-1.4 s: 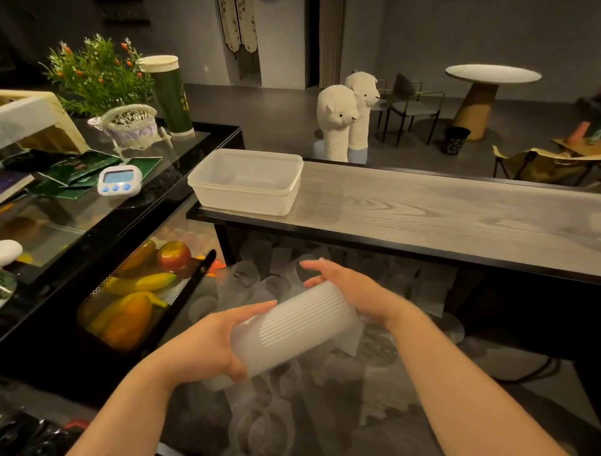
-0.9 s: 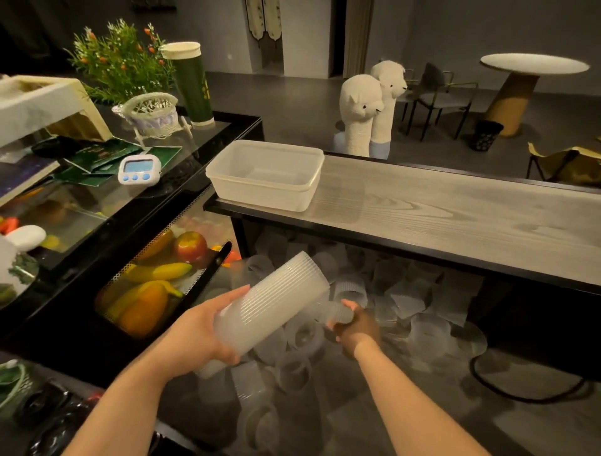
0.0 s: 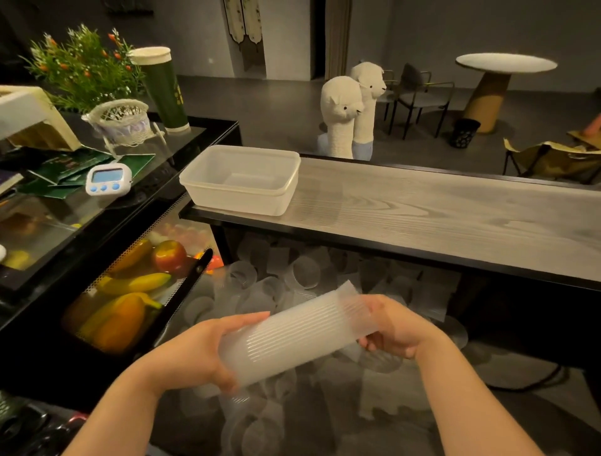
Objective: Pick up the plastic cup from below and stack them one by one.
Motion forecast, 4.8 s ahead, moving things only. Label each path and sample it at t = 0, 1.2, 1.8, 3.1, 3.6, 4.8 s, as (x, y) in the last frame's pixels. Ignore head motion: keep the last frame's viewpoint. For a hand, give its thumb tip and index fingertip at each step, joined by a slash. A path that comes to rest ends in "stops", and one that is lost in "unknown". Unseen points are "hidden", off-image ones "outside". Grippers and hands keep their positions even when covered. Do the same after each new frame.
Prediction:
tall stack of ribbed plastic cups: (286, 338) (294, 330) (288, 326) (324, 334) (306, 330) (295, 320)
left hand: (241, 391)/(273, 317) (253, 373)/(280, 306) (256, 368)/(272, 299) (281, 373)/(312, 309) (265, 369)/(292, 303) (260, 368)/(278, 297)
right hand: (348, 312)/(331, 310) (367, 298)/(365, 277) (356, 349)/(366, 325) (399, 308)/(397, 294) (416, 297)/(423, 311) (378, 335)/(387, 322)

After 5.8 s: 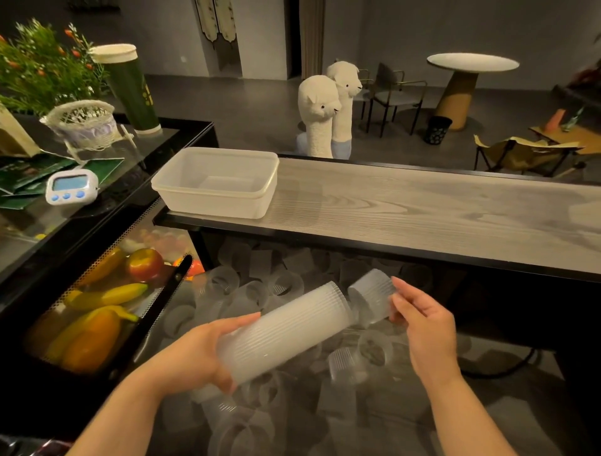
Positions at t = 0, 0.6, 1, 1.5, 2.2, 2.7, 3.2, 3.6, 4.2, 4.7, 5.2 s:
tall stack of ribbed plastic cups: (280, 338) (277, 331) (280, 341) (308, 340) (296, 355) (292, 339) (260, 345) (260, 333) (235, 328) (246, 339) (241, 326)
clear ribbed plastic cup: (375, 349) (377, 347) (385, 313) (371, 311) hidden hidden hidden hidden hidden hidden hidden
clear ribbed plastic cup: hidden hidden hidden hidden hidden (386, 359) (369, 307) hidden hidden hidden hidden
clear ribbed plastic cup: hidden hidden hidden hidden hidden hidden hidden hidden (370, 315) (366, 286) (355, 270)
left hand: (236, 388)/(262, 316) (237, 386)/(259, 311) (233, 386)/(264, 319) (254, 387)/(288, 314) (239, 405)/(278, 331) (240, 394)/(268, 318) (210, 401)/(239, 326) (220, 397)/(242, 318) (192, 393)/(214, 318) (195, 405)/(224, 324) (183, 396)/(213, 313)
right hand: (394, 297)/(393, 278) (385, 335)/(389, 326) (402, 328)/(397, 311) (382, 310)/(372, 306) (414, 320)/(410, 295) (381, 278)/(377, 277) (387, 305)/(388, 289) (343, 283)/(331, 264) (376, 300)/(387, 307) (380, 279)/(380, 262) (362, 265)/(336, 255)

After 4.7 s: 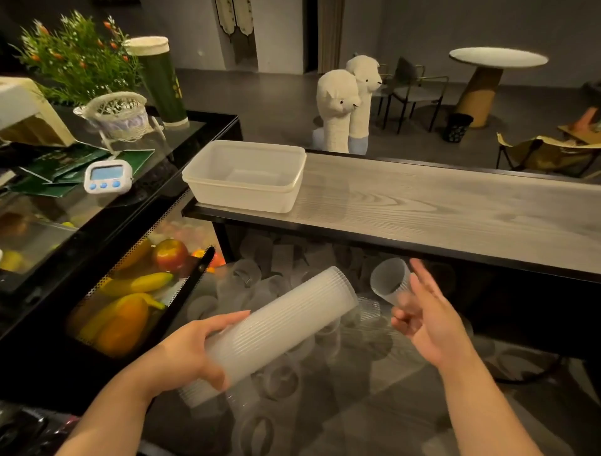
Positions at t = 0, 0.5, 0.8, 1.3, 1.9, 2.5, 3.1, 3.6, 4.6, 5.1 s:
tall stack of ribbed plastic cups: (274, 331) (272, 318) (270, 311) (236, 298) (208, 283) (166, 283) (194, 301) (210, 304) (223, 306) (215, 285)
clear ribbed plastic cup: (394, 284) (386, 268) (366, 258) (324, 228) hidden hidden hidden hidden hidden hidden
clear ribbed plastic cup: hidden hidden hidden hidden hidden (262, 382) (277, 315) hidden hidden hidden
left hand: (227, 393)/(253, 315) (217, 383)/(246, 304) (206, 384)/(235, 292) (198, 373)/(209, 287) (169, 348)/(182, 273) (155, 358)/(134, 285) (162, 360)/(161, 296) (185, 360)/(184, 297) (174, 360)/(192, 295) (186, 344)/(197, 284)
right hand: (410, 277)/(409, 260) (394, 263)/(368, 252) (366, 247)/(339, 256) (307, 246)/(297, 262) (283, 222)/(252, 187) (228, 406)/(243, 391) (295, 321)/(282, 306) (246, 263)/(242, 247) (324, 271)/(319, 271) (266, 258)/(253, 232)

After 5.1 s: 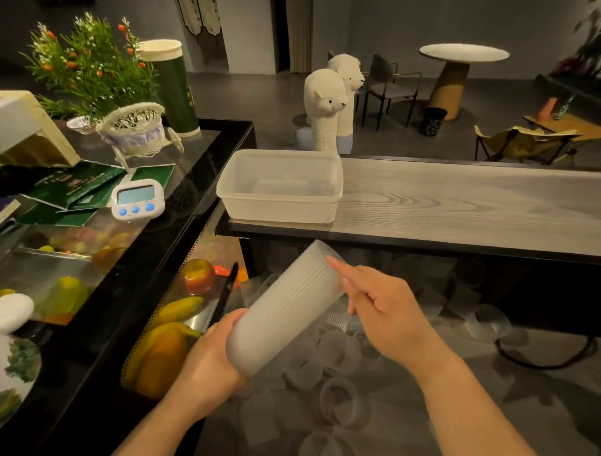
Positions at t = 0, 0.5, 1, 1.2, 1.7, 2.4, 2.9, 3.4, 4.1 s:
tall stack of ribbed plastic cups: (284, 311) (280, 314) (284, 319) (291, 331) (300, 330) (271, 326) (276, 337) (292, 334) (274, 323)
clear ribbed plastic cup: (339, 351) (334, 347) (347, 321) (379, 287) (363, 268) hidden hidden hidden hidden
clear ribbed plastic cup: (340, 401) (340, 401) (340, 401) (340, 401) (340, 401) (340, 401) (387, 325) hidden hidden
clear ribbed plastic cup: (321, 446) (321, 446) (321, 446) (321, 446) (321, 446) (321, 446) (321, 446) (321, 446) (383, 319)
left hand: (250, 378)/(251, 310) (254, 387)/(246, 318) (254, 394)/(249, 321) (256, 402)/(256, 328) (263, 404)/(262, 326) (245, 407)/(234, 332) (241, 421)/(237, 341) (256, 408)/(253, 333) (245, 408)/(235, 333)
right hand: (349, 278)/(331, 252) (337, 330)/(337, 315) (365, 322)/(368, 327) (393, 291)/(390, 301) (380, 274)/(365, 258) (348, 364)/(343, 356) (396, 338)/(391, 323) (351, 264)/(336, 251) (388, 331)/(384, 326)

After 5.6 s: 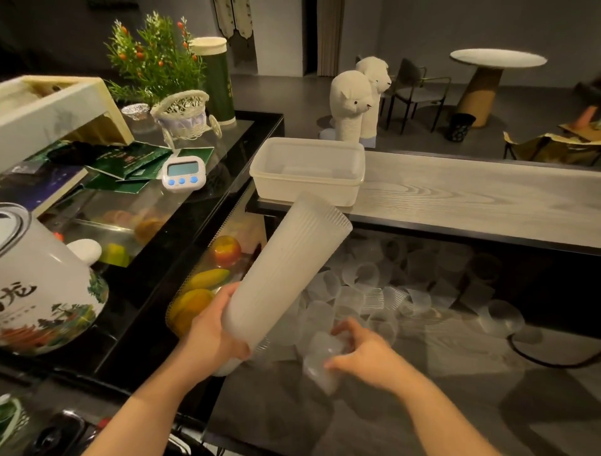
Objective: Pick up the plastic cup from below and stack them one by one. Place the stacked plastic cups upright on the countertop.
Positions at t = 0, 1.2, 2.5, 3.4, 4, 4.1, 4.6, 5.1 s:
tall stack of ribbed plastic cups: (282, 275) (344, 260) (416, 82) (412, 90) stops
clear ribbed plastic cup: (324, 362) (391, 196) hidden hidden hidden hidden hidden hidden
clear ribbed plastic cup: hidden hidden hidden (258, 308) (281, 318) (281, 314) (282, 315) (250, 309)
clear ribbed plastic cup: hidden hidden hidden (283, 336) (313, 289) (307, 288) (297, 300) hidden
left hand: (256, 350)/(244, 284) (306, 339)/(298, 272) (269, 340)/(249, 308) (264, 350)/(266, 327) (306, 327)/(287, 294) (303, 317)/(285, 290) (288, 296)/(287, 292) (249, 291)/(249, 290)
right hand: (326, 363)/(330, 334) (420, 143)/(380, 148) (383, 132)/(440, 91) (295, 335)/(295, 331) (323, 291)/(315, 291) (314, 296)/(306, 298) (301, 306)/(295, 318) (313, 329)/(324, 304)

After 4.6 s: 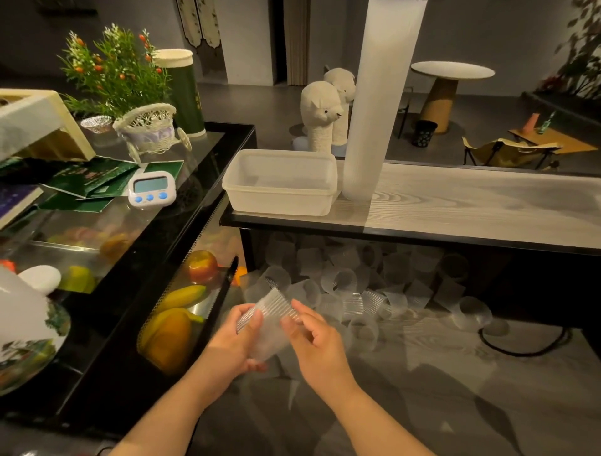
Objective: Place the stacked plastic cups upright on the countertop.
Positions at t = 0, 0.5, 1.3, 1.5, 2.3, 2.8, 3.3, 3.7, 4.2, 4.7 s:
clear ribbed plastic cup: (262, 331) (229, 326) (254, 331) (260, 325) (268, 317) (275, 314) (270, 317) (259, 312) (282, 317) (266, 311)
clear ribbed plastic cup: hidden (299, 334) (268, 317) hidden hidden hidden hidden hidden hidden hidden
clear ribbed plastic cup: hidden hidden hidden hidden (319, 286) (298, 297) hidden hidden hidden hidden
clear ribbed plastic cup: hidden hidden hidden hidden hidden hidden hidden (330, 277) (301, 297) hidden
left hand: (267, 311)/(266, 306) (227, 308)/(227, 306) (246, 306)/(258, 315) (256, 298)/(268, 306) (264, 295)/(265, 302) (274, 293)/(271, 297) (267, 296)/(262, 308) (255, 292)/(251, 299) (282, 298)/(270, 303) (261, 295)/(252, 301)
right hand: (281, 321)/(276, 333) (294, 341)/(305, 315) (269, 333)/(270, 342) (270, 327)/(266, 325) (325, 289)/(330, 270) (297, 318)/(288, 300) (324, 284)/(323, 268) (331, 282)/(331, 277) (311, 310)/(307, 289) (298, 298)/(293, 292)

